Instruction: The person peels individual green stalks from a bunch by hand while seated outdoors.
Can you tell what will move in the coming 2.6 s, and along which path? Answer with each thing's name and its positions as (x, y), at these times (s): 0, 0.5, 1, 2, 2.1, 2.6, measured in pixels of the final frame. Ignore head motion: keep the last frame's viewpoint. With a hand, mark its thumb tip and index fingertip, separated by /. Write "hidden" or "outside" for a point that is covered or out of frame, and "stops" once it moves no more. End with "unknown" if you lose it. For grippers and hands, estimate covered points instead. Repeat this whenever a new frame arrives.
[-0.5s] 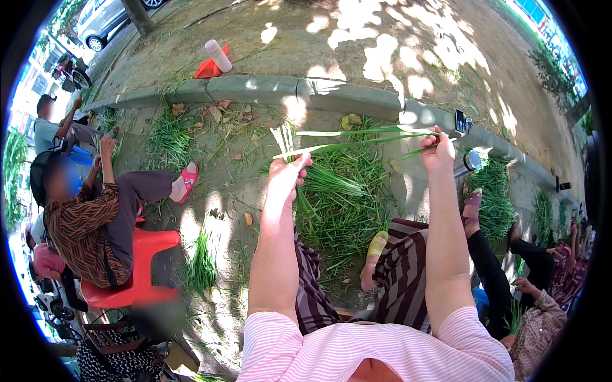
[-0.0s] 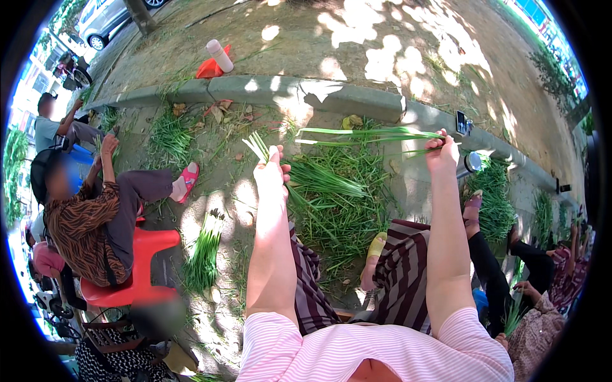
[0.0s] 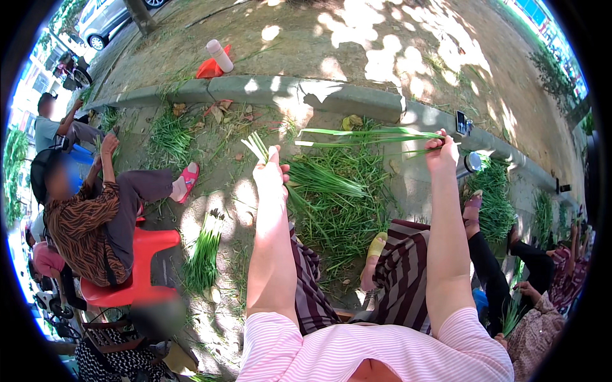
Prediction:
bunch of peeled green stalks with white ends: (279, 174) (289, 160) (293, 167) (283, 183) (272, 178) (292, 162)
left hand: (275, 148)/(277, 148) (304, 149)/(306, 148) (315, 166)/(312, 166) (280, 147)/(279, 151) (273, 148)/(272, 148) (305, 158)/(306, 154)

